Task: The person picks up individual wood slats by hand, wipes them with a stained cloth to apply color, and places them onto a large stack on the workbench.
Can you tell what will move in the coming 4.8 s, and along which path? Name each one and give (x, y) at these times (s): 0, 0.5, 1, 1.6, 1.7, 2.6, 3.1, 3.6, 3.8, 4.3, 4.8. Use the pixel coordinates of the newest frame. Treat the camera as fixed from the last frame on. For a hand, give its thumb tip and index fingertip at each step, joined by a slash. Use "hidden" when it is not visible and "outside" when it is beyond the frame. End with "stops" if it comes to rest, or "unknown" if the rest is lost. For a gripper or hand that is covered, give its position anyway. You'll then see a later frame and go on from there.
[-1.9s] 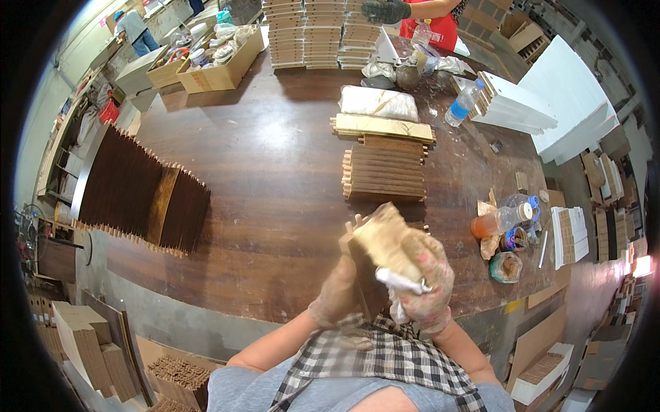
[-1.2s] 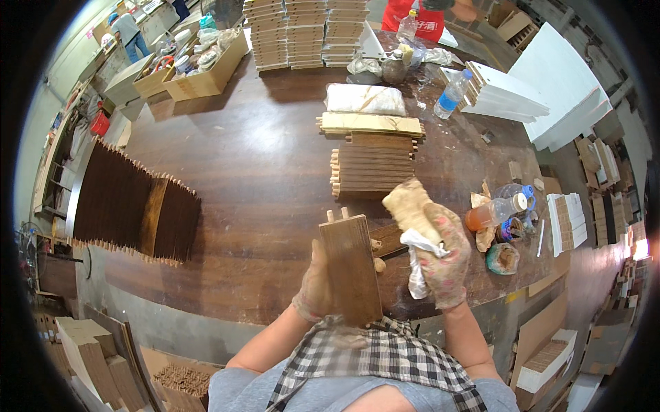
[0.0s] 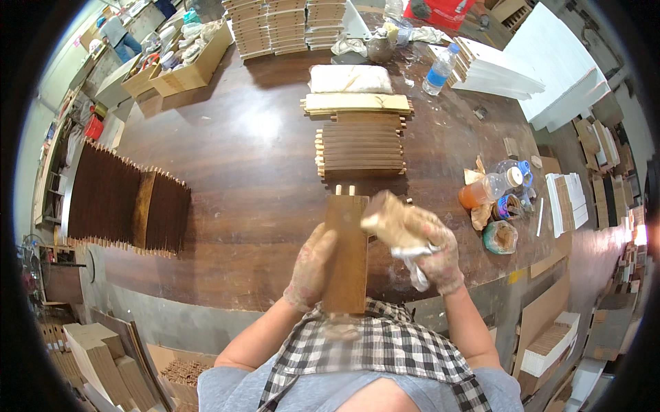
brown wooden slat with dowel ends: (345, 254) (332, 230) (321, 209) (327, 206) (325, 207) (357, 244) (359, 240) (339, 213) (325, 201) (321, 228) (330, 236)
stained tan cloth pad with white rag: (398, 230) (392, 277) (374, 277) (372, 274) (375, 272) (361, 160) (372, 137) (299, 243) (355, 196) (378, 191) (388, 188)
left hand: (331, 231)/(344, 222) (315, 210)/(328, 204) (299, 191)/(320, 183) (296, 185)/(323, 177) (295, 186)/(322, 178) (344, 210)/(374, 211) (345, 211)/(369, 213) (311, 192)/(344, 201) (311, 183)/(323, 173) (298, 199)/(342, 196) (296, 217)/(347, 212)
right hand: (401, 256)/(407, 220) (403, 291)/(397, 264) (390, 303)/(386, 276) (386, 295)/(378, 277) (389, 292)/(383, 275) (366, 181)/(368, 149) (378, 160)/(376, 127) (312, 266)/(302, 236) (360, 240)/(383, 183) (378, 218)/(396, 179) (390, 212)/(408, 177)

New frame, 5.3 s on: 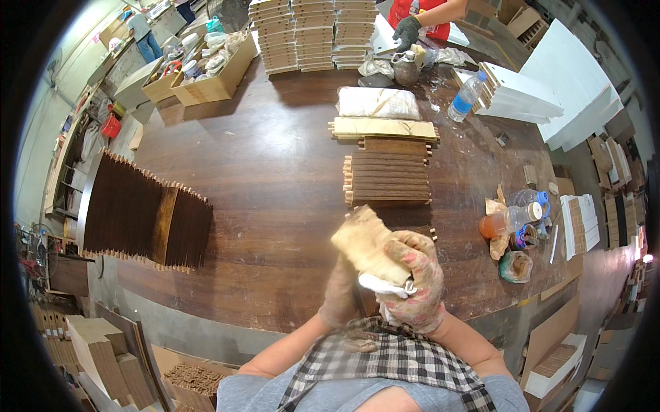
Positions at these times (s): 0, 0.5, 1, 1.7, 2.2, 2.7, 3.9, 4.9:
brown wooden slat with dowel ends: (363, 288) (363, 265) (372, 270) (372, 275) (375, 286) (382, 276) (360, 229) (354, 239)
stained tan cloth pad with white rag: (372, 250) (420, 238) (418, 235) (440, 231) (373, 242) (387, 171) (305, 296) (389, 255)
left hand: (344, 253)/(373, 236) (329, 241)/(374, 241) (339, 240)/(383, 245) (345, 242)/(386, 249) (366, 254)/(390, 247) (369, 240)/(404, 245) (333, 214)/(375, 218) (343, 251)/(370, 226)
right hand: (373, 277)/(393, 241) (412, 258)/(430, 230) (416, 259)/(433, 232) (438, 250)/(452, 228) (378, 279)/(390, 248) (394, 202)/(393, 171) (331, 306)/(320, 289) (391, 303)/(404, 258)

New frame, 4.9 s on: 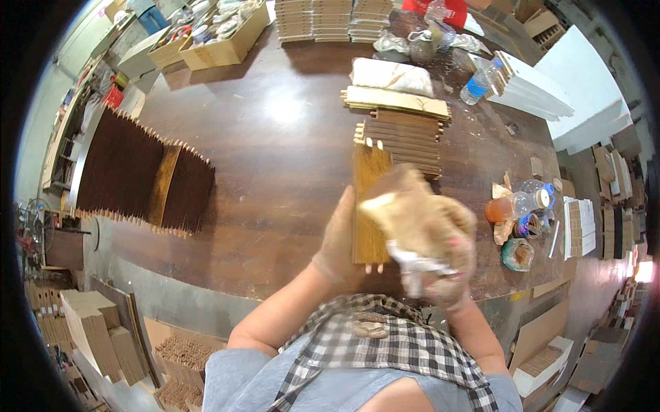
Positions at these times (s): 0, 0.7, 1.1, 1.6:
brown wooden slat with dowel ends: (366, 204) (368, 203) (175, 157) (164, 168)
stained tan cloth pad with white rag: (405, 218) (314, 265) (401, 209) (421, 209)
left hand: (355, 214)/(382, 193) (345, 184)/(372, 191) (189, 176)/(170, 146) (172, 183)/(163, 161)
right hand: (405, 269)/(421, 222) (338, 273)/(333, 244) (401, 234)/(417, 201) (423, 233)/(434, 204)

